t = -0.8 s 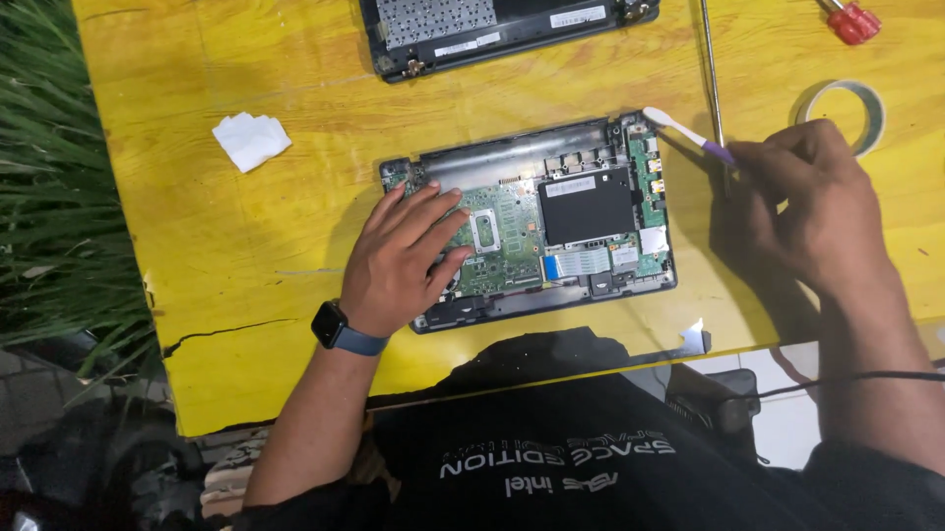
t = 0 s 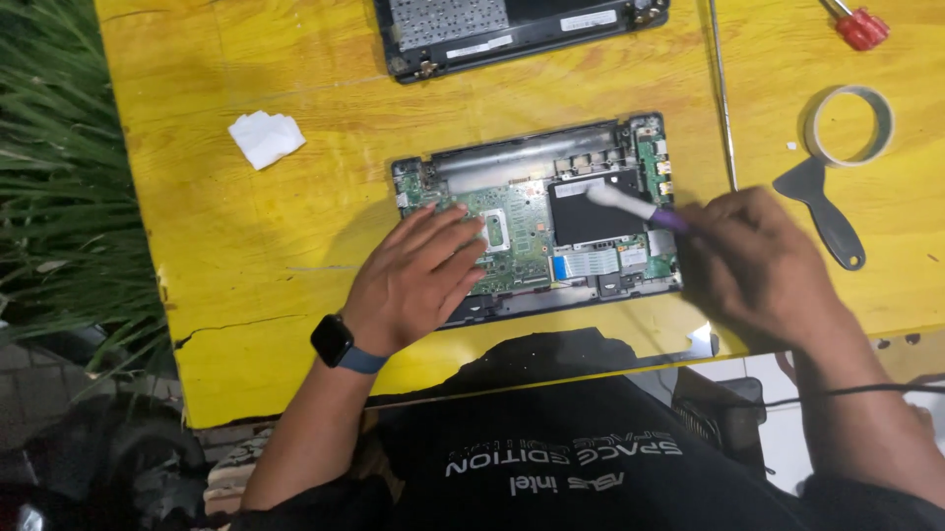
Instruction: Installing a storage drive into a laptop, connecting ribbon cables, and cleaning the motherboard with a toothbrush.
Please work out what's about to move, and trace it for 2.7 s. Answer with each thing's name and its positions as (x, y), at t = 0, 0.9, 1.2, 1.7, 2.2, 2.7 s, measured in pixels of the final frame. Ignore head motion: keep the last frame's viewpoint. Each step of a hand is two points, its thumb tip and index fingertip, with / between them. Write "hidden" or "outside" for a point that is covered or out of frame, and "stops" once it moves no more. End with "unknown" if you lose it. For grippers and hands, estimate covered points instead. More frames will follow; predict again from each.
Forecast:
purple and white toothbrush: (654, 214) (540, 200) (519, 205) (497, 251) (481, 241) (451, 183)
left hand: (480, 277)/(483, 245) (426, 269)/(427, 237) (415, 258)/(419, 233) (399, 252)/(416, 224) (401, 255)/(395, 208) (400, 253)/(397, 209)
right hand: (690, 243)/(680, 211) (573, 229)/(543, 217) (575, 215)/(523, 197) (545, 239)/(505, 232) (513, 242)/(509, 227) (478, 194)/(466, 175)

